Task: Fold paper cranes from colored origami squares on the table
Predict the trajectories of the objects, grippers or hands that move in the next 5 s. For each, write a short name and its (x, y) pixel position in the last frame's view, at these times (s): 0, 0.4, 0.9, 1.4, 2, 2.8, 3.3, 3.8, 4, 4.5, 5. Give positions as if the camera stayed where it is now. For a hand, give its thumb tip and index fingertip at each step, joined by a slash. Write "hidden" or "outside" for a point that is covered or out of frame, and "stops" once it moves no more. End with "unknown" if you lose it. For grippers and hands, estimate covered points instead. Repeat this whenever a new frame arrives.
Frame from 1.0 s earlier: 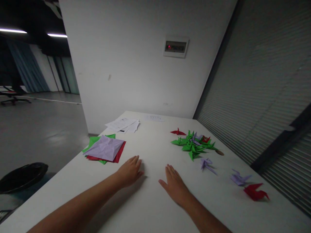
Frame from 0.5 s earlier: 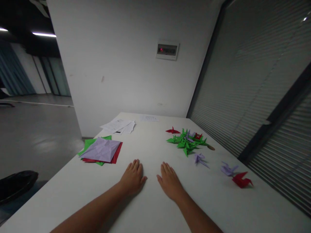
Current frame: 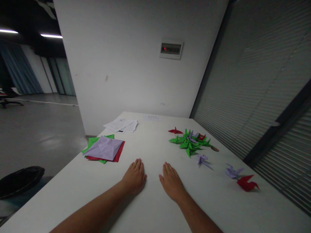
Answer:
lavender origami paper square: (104, 148) (104, 148) (104, 148) (104, 148) (104, 148) (106, 148) (107, 148) (107, 147) (107, 147) (127, 131) (154, 155)
left hand: (145, 175)/(143, 164) (145, 175)/(143, 164) (145, 175)/(144, 164) (144, 173)/(145, 166) (112, 143)/(113, 142) (101, 146)/(93, 146) unknown
right hand: (160, 175)/(163, 165) (160, 175)/(163, 165) (161, 174)/(163, 165) (164, 172)/(163, 167) (164, 175)/(162, 169) (167, 172)/(165, 170) (167, 172)/(165, 170) (167, 172)/(165, 171) (167, 172)/(165, 171) (162, 166)/(161, 164) (170, 157)/(165, 159)

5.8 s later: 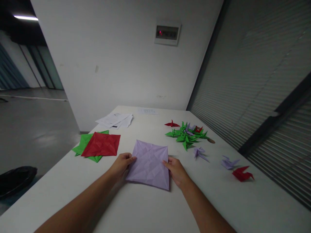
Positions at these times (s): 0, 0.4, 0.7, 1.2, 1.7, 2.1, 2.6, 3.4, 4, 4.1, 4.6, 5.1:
left hand: (138, 157)/(131, 162) (138, 158)/(131, 162) (138, 158)/(131, 162) (138, 158)/(131, 162) (138, 157)/(132, 162) (137, 158)/(131, 162) (137, 157)/(131, 161) (137, 156)/(131, 160) (137, 156)/(131, 159) (137, 157)/(131, 158) (136, 157)/(130, 158) (136, 157)/(135, 152)
right hand: (161, 162)/(160, 160) (163, 160)/(162, 160) (163, 160)/(163, 161) (163, 160)/(164, 161) (163, 160)/(165, 160) (164, 159)/(171, 159) (164, 159)/(170, 161) (163, 159)/(166, 160) stops

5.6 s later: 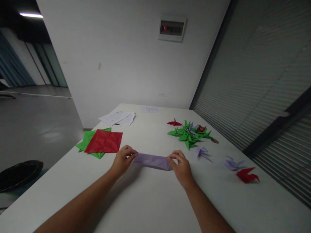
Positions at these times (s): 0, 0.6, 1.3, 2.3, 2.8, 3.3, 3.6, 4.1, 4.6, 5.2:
lavender origami paper square: (152, 161) (152, 165) (151, 170) (151, 170) (153, 170) (150, 168) stops
left hand: (136, 153)/(137, 155) (137, 154)/(137, 156) (136, 159)/(137, 156) (135, 161)/(137, 161) (148, 174)/(153, 166) (152, 183)/(151, 164) (151, 185)/(151, 164) (151, 187)/(151, 166) (147, 181)/(146, 162) (141, 171)/(140, 158)
right hand: (168, 157)/(168, 159) (169, 157)/(169, 159) (164, 163)/(166, 164) (164, 166)/(166, 164) (165, 165)/(167, 163) (150, 174)/(148, 162) (149, 180)/(148, 164) (149, 181)/(152, 162) (150, 179)/(155, 161) (154, 174)/(161, 159)

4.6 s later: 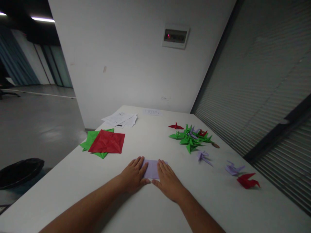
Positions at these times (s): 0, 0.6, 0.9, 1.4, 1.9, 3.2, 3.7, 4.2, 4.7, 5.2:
left hand: (149, 182)/(148, 163) (143, 172)/(142, 160) (142, 172)/(141, 160) (142, 172)/(142, 160) (140, 170)/(141, 159) stops
right hand: (152, 180)/(157, 163) (156, 176)/(162, 162) (156, 176)/(162, 162) (156, 176)/(163, 162) (158, 175)/(165, 161) stops

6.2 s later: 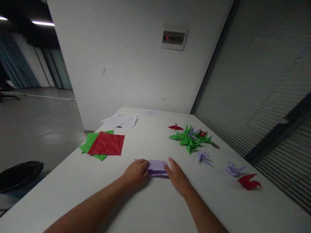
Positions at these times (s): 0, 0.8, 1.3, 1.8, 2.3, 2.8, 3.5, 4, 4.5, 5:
lavender origami paper square: (154, 168) (153, 165) (153, 162) (154, 162) (154, 165) (154, 170) stops
left hand: (148, 170)/(150, 167) (143, 156)/(144, 162) (143, 156)/(144, 160) (143, 159)/(143, 156) (143, 159)/(142, 159) (141, 160)/(140, 159) (139, 156)/(140, 159) (141, 160)/(138, 155) stops
right hand: (165, 165)/(167, 158) (158, 169)/(164, 156) (160, 166)/(164, 155) (165, 163)/(165, 163) (166, 163)/(165, 162) (168, 166)/(166, 161) (171, 159)/(167, 164) (165, 167)/(166, 162) stops

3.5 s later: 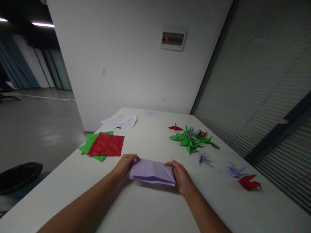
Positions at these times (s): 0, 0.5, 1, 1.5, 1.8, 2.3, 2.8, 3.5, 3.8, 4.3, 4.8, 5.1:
left hand: (138, 157)/(140, 160) (141, 161)/(138, 156) (141, 161)/(138, 156) (140, 162)/(138, 158) (138, 164)/(138, 160) stops
right hand: (171, 160)/(166, 165) (165, 168)/(166, 163) (164, 168)/(166, 162) (164, 169)/(165, 163) (166, 171)/(164, 166) (167, 173)/(164, 167) (167, 172)/(164, 167) (167, 172)/(164, 167) (167, 172)/(164, 167) (167, 172)/(164, 167) (164, 171)/(162, 164) (149, 185)/(147, 167)

